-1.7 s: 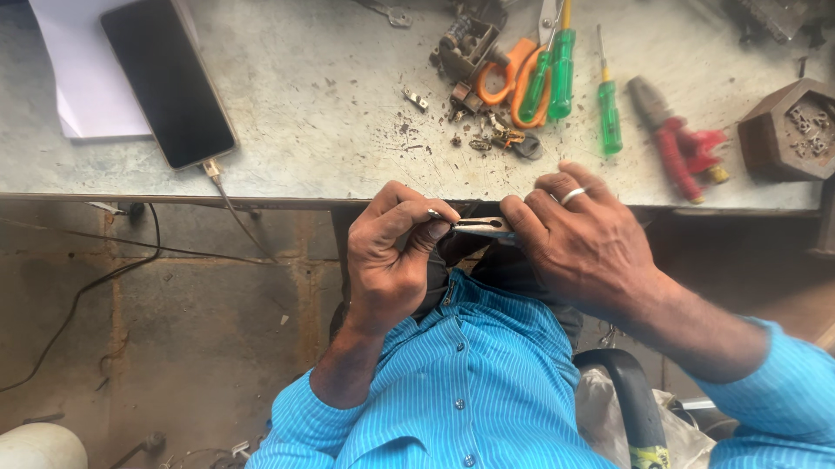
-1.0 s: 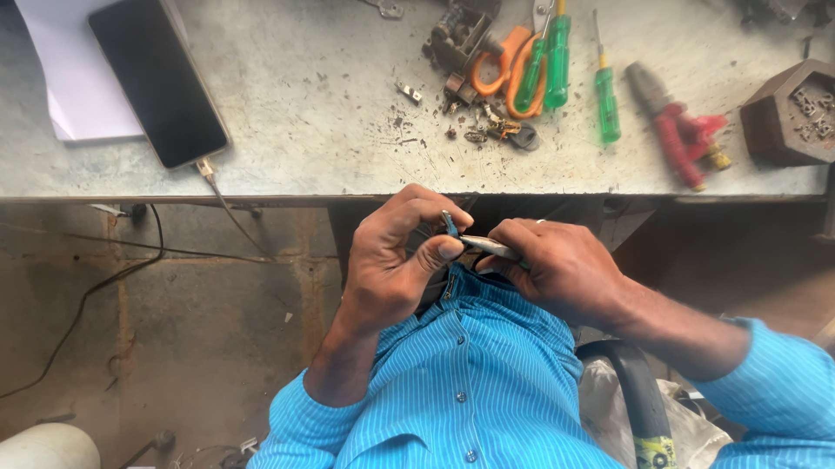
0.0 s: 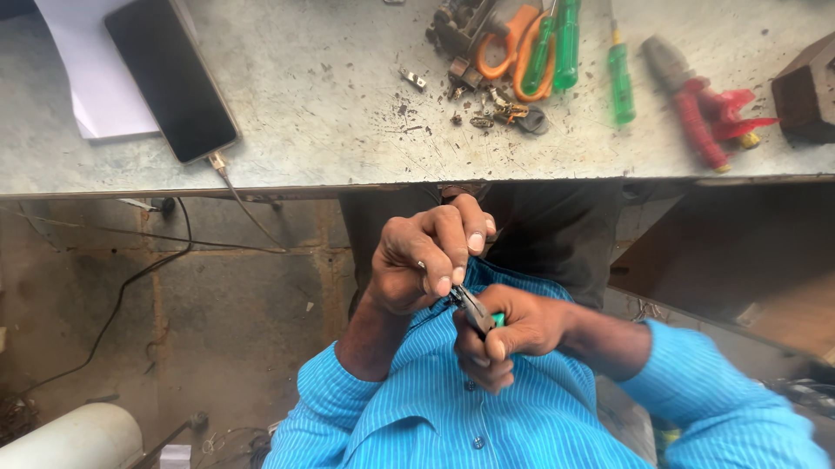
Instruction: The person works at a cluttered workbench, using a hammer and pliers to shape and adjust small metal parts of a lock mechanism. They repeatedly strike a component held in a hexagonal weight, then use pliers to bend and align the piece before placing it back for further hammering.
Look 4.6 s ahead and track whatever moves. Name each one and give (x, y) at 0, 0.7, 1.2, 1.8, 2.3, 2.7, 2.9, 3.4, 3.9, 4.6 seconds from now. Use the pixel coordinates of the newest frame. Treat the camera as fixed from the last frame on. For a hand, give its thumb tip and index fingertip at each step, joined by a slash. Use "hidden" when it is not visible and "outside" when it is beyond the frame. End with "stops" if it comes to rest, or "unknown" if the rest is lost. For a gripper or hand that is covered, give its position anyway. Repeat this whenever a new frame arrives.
teal-handled needle-nose pliers: (485, 322) (515, 264) (528, 235) (531, 224) (530, 224) (530, 240) (528, 248) (523, 271) (514, 288) (538, 268)
small hooked metal lock part: (451, 296) (462, 238) (481, 212) (476, 194) (482, 188) (494, 212) (497, 220) (497, 244) (496, 243) (510, 246)
left hand: (426, 293)/(438, 296) (460, 243)/(456, 223) (471, 217)/(480, 213) (467, 202)/(475, 197) (473, 201)/(470, 182) (485, 222)/(490, 213) (483, 230)/(489, 247) (466, 257)/(487, 255) (459, 245)/(491, 254) (491, 245)/(496, 247)
right hand: (502, 342)/(500, 355) (501, 289)/(503, 269) (523, 259)/(499, 232) (527, 241)/(513, 199) (524, 240)/(523, 191) (511, 249)/(511, 224) (502, 264)/(503, 251) (514, 302)/(502, 300) (522, 307)/(497, 317) (526, 293)/(507, 268)

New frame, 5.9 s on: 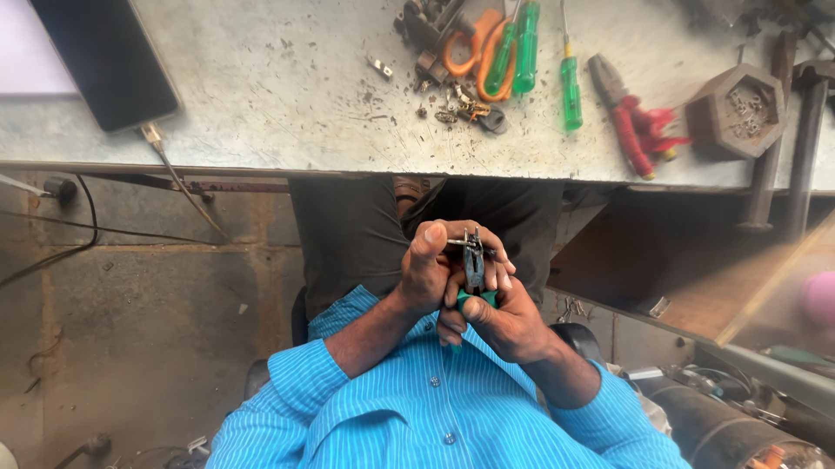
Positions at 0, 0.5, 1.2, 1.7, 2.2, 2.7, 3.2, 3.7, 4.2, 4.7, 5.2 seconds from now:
teal-handled needle-nose pliers: (475, 285) (468, 283) (462, 283) (487, 270) (486, 253) (491, 249) (489, 248) (484, 248) (498, 252) (520, 247) (487, 229)
small hooked metal lock part: (470, 244) (465, 240) (458, 233) (471, 234) (465, 205) (476, 200) (473, 204) (469, 199) (466, 205) (476, 204) (481, 192)
left hand: (427, 228)/(495, 260) (428, 223)/(493, 256) (424, 216)/(486, 248) (470, 236)/(469, 213) (459, 214)/(456, 197) (473, 222)/(471, 207) (470, 226)/(465, 211) (470, 217)/(459, 197) (464, 218)/(459, 203) (477, 225)/(468, 202) (460, 202)/(468, 181)
right hand: (476, 306)/(449, 305) (470, 299)/(444, 301) (464, 292)/(436, 297) (465, 285)/(455, 268) (473, 264)/(466, 230) (472, 255)/(467, 234) (470, 255)/(467, 239) (462, 251)/(457, 240) (480, 260)/(481, 245) (503, 268)/(504, 259) (466, 245)/(457, 238)

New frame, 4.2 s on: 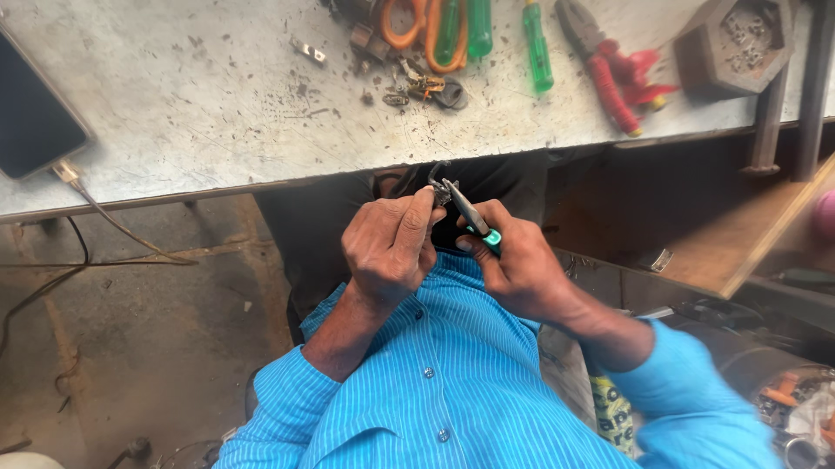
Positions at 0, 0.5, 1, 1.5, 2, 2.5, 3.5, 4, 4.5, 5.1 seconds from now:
teal-handled needle-nose pliers: (483, 229) (504, 223) (465, 211) (510, 182) (557, 142) (546, 140) (528, 165) (520, 188) (504, 134) (435, 74)
small hooked metal lock part: (440, 188) (446, 189) (448, 178) (480, 128) (546, 50) (558, 69) (552, 107) (561, 152) (517, 134) (533, 23)
left hand: (440, 202)/(431, 187) (451, 211)/(437, 188) (426, 192)/(430, 169) (461, 134)/(465, 113) (522, 69)/(532, 51) (530, 91)/(539, 79) (542, 145)/(540, 127) (489, 259)/(451, 152) (522, 104)/outside (484, 39)/outside
right hand: (465, 240)/(464, 225) (489, 247)/(490, 237) (445, 231)/(434, 224) (485, 195)/(485, 159) (529, 156)/(523, 113) (523, 147)/(519, 127) (505, 181)/(493, 141) (545, 205)/(484, 184) (516, 172)/(483, 123) (508, 131)/(527, 65)

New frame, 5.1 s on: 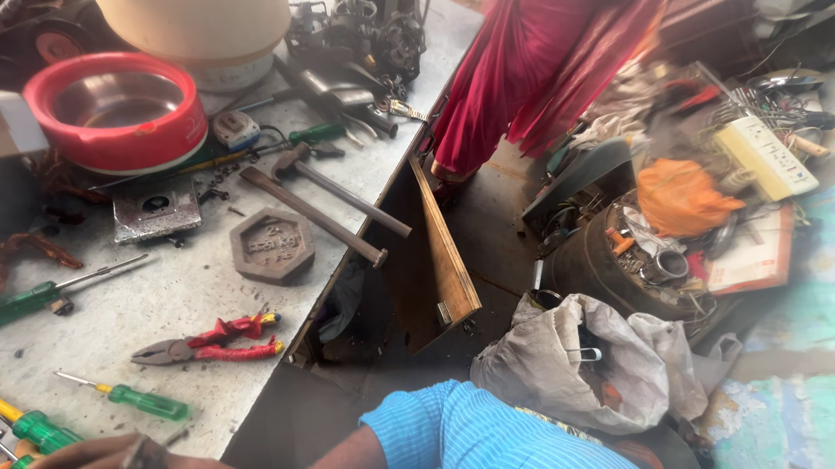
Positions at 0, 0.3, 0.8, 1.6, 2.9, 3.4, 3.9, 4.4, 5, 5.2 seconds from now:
teal-handled needle-nose pliers: (134, 456) (95, 432) (19, 386) outside (172, 315) (204, 311) (193, 308) (193, 308) (230, 288) (242, 286)
small hooked metal lock part: (132, 390) (101, 358) (52, 307) outside (213, 273) (240, 268) (240, 270) (240, 270) (260, 242) (265, 246)
red-handled combination pliers: (206, 344) (206, 344) (206, 344) (125, 357) hidden (44, 389) stops
small green tester screwdriver: (129, 395) (129, 395) (129, 395) (119, 406) hidden hidden hidden hidden (81, 420) (81, 420)
small hammer with dark handle: (339, 190) (339, 190) (339, 190) (339, 190) (339, 190) (336, 182) (337, 187) (338, 182) (342, 177) (320, 215)
left hand: (155, 383)/(88, 367) (136, 378)/(78, 370) (50, 388)/outside (20, 392)/outside (156, 341)/(139, 330) (185, 328)/(167, 325) (164, 327)/(154, 330) (158, 315)/(148, 325) (228, 322)/(208, 308) (230, 318)/(226, 310)
right hand: outside/(150, 424) outside/(152, 387) (263, 331)/(253, 290) (170, 360)/(163, 320) (319, 255)/(329, 227) (364, 219)/(366, 201) (364, 206)/(364, 187) (359, 200)/(361, 183) (379, 212)/(369, 183) (362, 247)/(353, 211)

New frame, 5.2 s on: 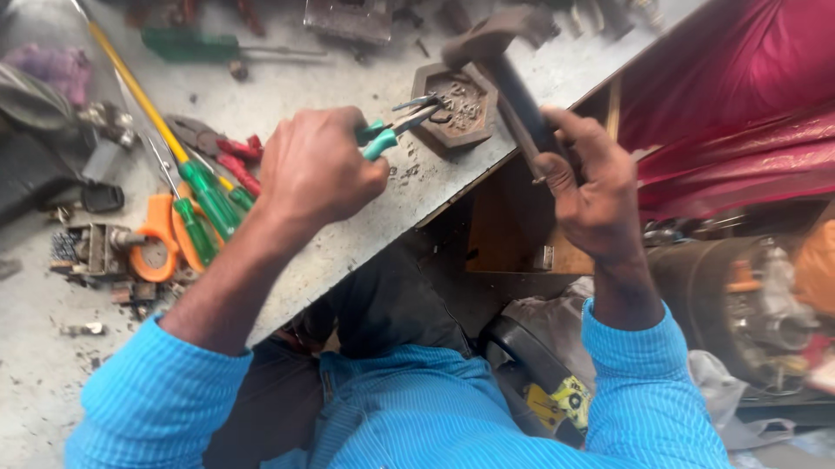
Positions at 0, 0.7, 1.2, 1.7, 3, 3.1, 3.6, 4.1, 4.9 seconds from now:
teal-handled needle-nose pliers: (385, 133) (395, 121) (397, 127) (395, 132) (414, 175) (415, 172) (395, 142) (381, 162) (394, 165)
small hooked metal lock part: (425, 102) (424, 104) (433, 108) (434, 109) (454, 165) (457, 154) (487, 126) (464, 133) (426, 143)
small hammer with dark handle: (519, 98) (494, 122) (508, 116) (549, 83) (551, 93) stops
left hand: (363, 160)/(360, 150) (353, 146)/(347, 146) (353, 145)/(352, 142) (357, 153)/(349, 134) (367, 184)/(384, 133) (369, 185)/(393, 140) (382, 189)/(405, 165) (388, 210)/(406, 180) (402, 195)/(402, 201)
right hand: (534, 155)/(547, 110) (524, 169)/(519, 119) (542, 163)/(538, 115) (561, 140)/(571, 102) (447, 164)/(454, 150) (457, 153)/(465, 141) (492, 113)/(501, 99) (450, 128)/(457, 89) (429, 151)/(437, 142)

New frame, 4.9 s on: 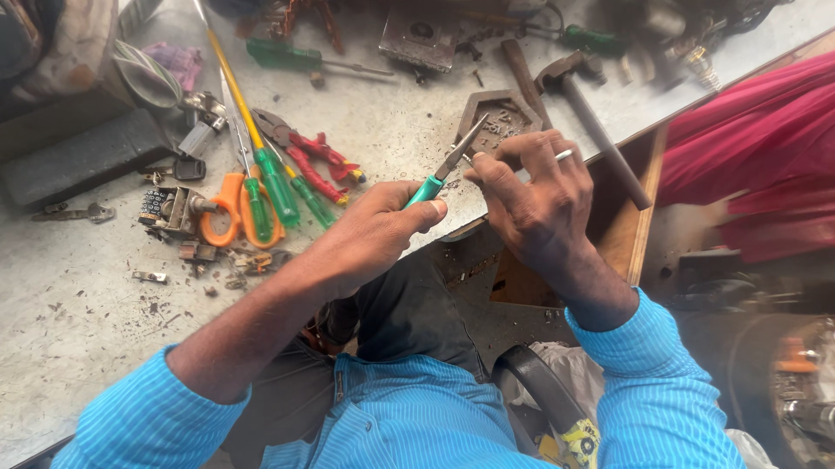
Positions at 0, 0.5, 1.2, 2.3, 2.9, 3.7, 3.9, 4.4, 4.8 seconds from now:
teal-handled needle-nose pliers: (437, 179) (435, 175) (444, 179) (435, 167) (415, 122) (439, 148) (436, 146) (448, 126) (444, 128)
small hooked metal lock part: (470, 160) (473, 152) hidden (498, 138) (471, 101) (487, 123) (487, 121) (499, 108) (493, 118)
left hand: (441, 205)/(440, 214) (438, 203)/(418, 194) (413, 219)/(427, 143) (429, 217)/(421, 188) (421, 159)/(409, 155) (431, 189)/(418, 169) (429, 185)/(417, 163) (432, 161)/(422, 137) (419, 160)/(408, 149)
right hand: (471, 169)/(480, 159) (481, 153)/(482, 146) (484, 171)/(505, 173) (477, 147)/(493, 137) (512, 120)/(520, 102) (485, 130)/(489, 119) (487, 127)/(486, 118) (496, 110)/(497, 105) (489, 118)/(489, 114)

